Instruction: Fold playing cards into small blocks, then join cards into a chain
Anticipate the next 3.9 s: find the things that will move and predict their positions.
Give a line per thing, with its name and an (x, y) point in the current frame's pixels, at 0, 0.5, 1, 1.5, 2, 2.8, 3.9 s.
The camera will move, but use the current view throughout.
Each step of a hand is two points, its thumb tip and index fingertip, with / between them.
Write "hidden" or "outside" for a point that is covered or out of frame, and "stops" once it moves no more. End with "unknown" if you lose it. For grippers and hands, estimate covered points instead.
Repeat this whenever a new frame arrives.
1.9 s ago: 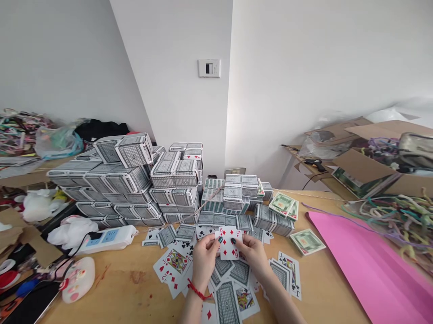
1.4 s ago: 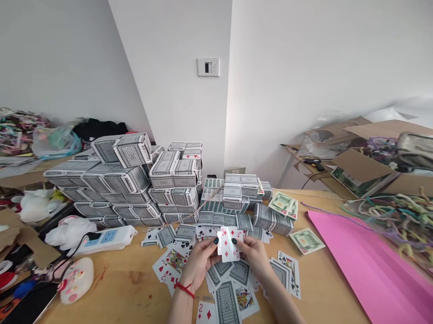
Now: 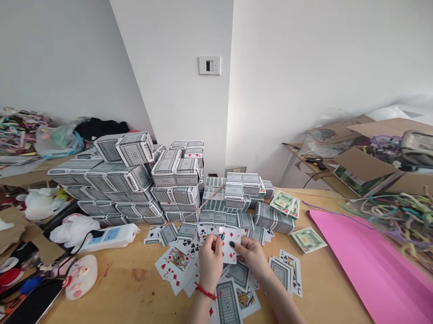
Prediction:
left hand: (222, 238)/(221, 248) (220, 239)/(223, 242) (219, 238)/(223, 245) (224, 240)/(223, 254) (221, 237)/(224, 243) (222, 239)/(218, 254) (222, 240)/(224, 234)

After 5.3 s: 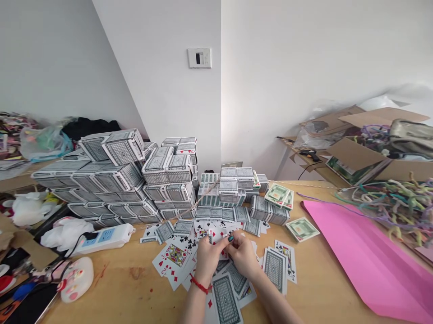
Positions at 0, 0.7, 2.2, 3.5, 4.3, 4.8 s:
six of diamonds playing cards held together: (222, 241) (221, 247) (225, 241) (226, 242) (229, 248) (228, 252)
left hand: (228, 238)/(225, 236) (221, 232)/(219, 231) (218, 233)/(222, 237) (218, 233)/(221, 230) (217, 238)/(221, 238) (219, 241)/(224, 240)
right hand: (227, 247)/(233, 249) (223, 244)/(221, 248) (235, 230)/(233, 235) (235, 231)/(233, 233) (233, 235)/(233, 237) (229, 236)/(233, 245)

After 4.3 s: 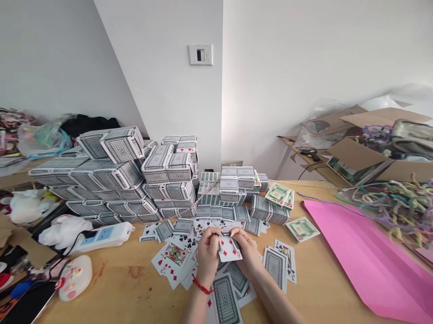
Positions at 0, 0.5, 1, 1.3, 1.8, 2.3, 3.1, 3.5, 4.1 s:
six of diamonds playing cards held together: (229, 248) (228, 252) (226, 250) (229, 241) (227, 239) (226, 246) (228, 235) stops
left hand: (217, 238)/(221, 238) (219, 240)/(224, 240) (223, 234)/(219, 245) (224, 232)/(224, 238) (225, 236)/(224, 239) (221, 235)/(225, 238) (217, 230)/(223, 228) (218, 234)/(222, 233) (218, 234)/(221, 228)
right hand: (233, 235)/(233, 237) (229, 235)/(233, 244) (229, 237)/(233, 250) (236, 230)/(235, 242) (234, 229)/(230, 234) (230, 235)/(230, 241) (236, 229)/(234, 237) (236, 231)/(231, 232) (234, 232)/(229, 229)

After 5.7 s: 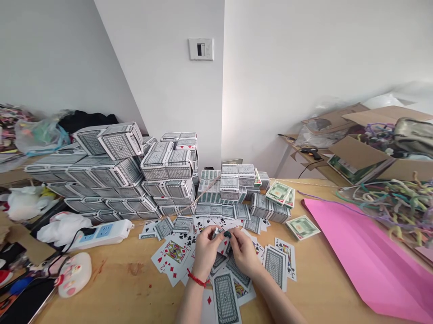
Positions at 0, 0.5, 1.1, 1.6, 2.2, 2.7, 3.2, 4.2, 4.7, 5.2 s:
six of diamonds playing cards held together: (224, 239) (222, 242) (223, 237) (224, 242) (231, 238) (233, 231) (234, 228) stops
left hand: (226, 232)/(223, 231) (218, 229)/(219, 235) (219, 231)/(223, 226) (224, 232)/(227, 228) (222, 232)/(224, 228) (230, 240)/(233, 240) (231, 244)/(228, 222) (226, 240)/(227, 221) (228, 241)/(230, 221) (227, 237)/(224, 218)
right hand: (229, 236)/(227, 242) (230, 240)/(223, 244) (228, 235)/(226, 240) (230, 234)/(221, 233) (233, 225)/(223, 235) (240, 223)/(234, 229) (242, 222)/(236, 219) (229, 232)/(230, 221) (231, 232)/(233, 223) (233, 230)/(237, 220)

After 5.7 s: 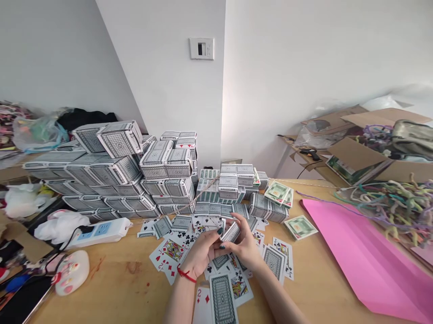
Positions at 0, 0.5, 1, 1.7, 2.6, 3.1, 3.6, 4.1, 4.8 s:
six of diamonds playing cards held together: (229, 231) (228, 230) (231, 230) (230, 231) (226, 229) (226, 231) (229, 232) (226, 223) (235, 212)
left hand: (222, 234)/(226, 235) (223, 234)/(227, 222) (232, 243)/(231, 226) (229, 242)/(229, 223) (223, 238)/(224, 220) (226, 241)/(228, 223) (229, 234)/(227, 227) (207, 222)/(211, 221) (207, 225)/(207, 223)
right hand: (223, 246)/(232, 216) (226, 240)/(230, 219) (237, 231)/(234, 212) (238, 225)/(232, 213) (229, 233)/(228, 218) (230, 232)/(226, 228) (236, 224)/(236, 235) (234, 225)/(231, 233) (235, 247)/(235, 237)

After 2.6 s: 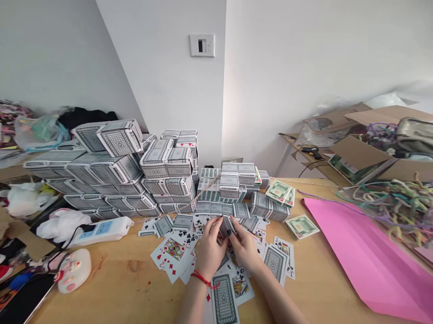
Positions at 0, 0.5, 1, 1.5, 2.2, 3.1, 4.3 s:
six of diamonds playing cards held together: (227, 228) (227, 230) (230, 231) (227, 222) (236, 211) stops
three of hearts playing card with gray patterned back: (242, 259) (242, 259) (242, 259) (242, 259) (244, 256) (237, 244) (211, 254)
left hand: (224, 236)/(225, 219) (227, 240)/(229, 221) (230, 232)/(228, 225) (208, 220)/(212, 219) (208, 223)/(208, 221) (217, 254)/(225, 232) (203, 221)/(215, 209)
right hand: (230, 232)/(229, 216) (231, 230)/(227, 226) (237, 223)/(237, 234) (235, 224)/(232, 231) (236, 245)/(236, 236) (242, 242)/(239, 242) (219, 243)/(211, 231)

